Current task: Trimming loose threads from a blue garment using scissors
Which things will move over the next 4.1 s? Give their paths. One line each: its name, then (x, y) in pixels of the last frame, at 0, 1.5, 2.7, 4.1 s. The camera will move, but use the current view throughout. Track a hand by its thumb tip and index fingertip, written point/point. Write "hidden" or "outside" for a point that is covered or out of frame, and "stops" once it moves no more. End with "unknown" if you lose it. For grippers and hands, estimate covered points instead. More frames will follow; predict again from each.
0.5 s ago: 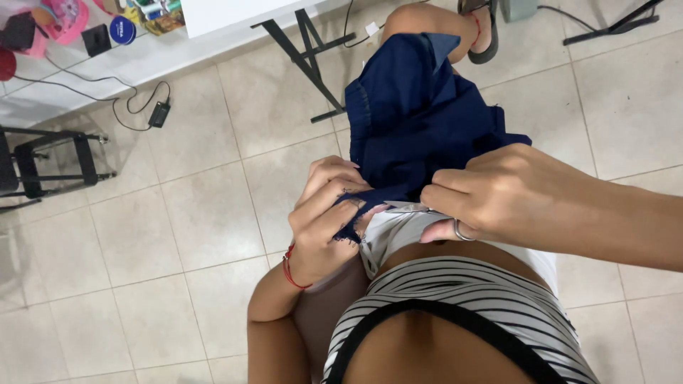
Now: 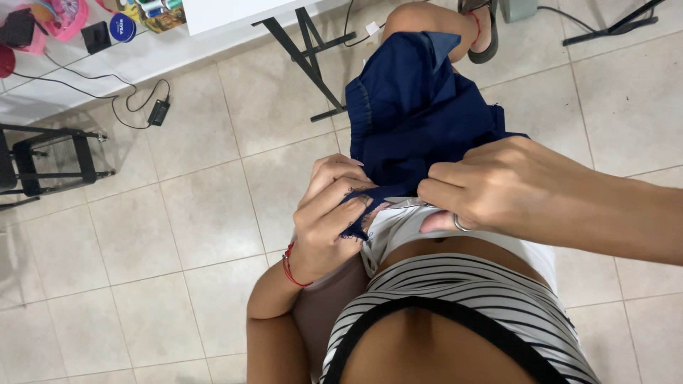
dark blue garment: (418, 121) (415, 111) (435, 105) (424, 111)
small metal scissors: (416, 203) (442, 134) (497, 103) (481, 128)
left hand: (384, 198)/(374, 202) (373, 171)/(370, 161) (329, 150)/(339, 171) (413, 159)/(390, 173)
right hand: (415, 226)/(463, 204) (397, 146)/(408, 124) (439, 117)/(452, 83) (434, 106)/(447, 102)

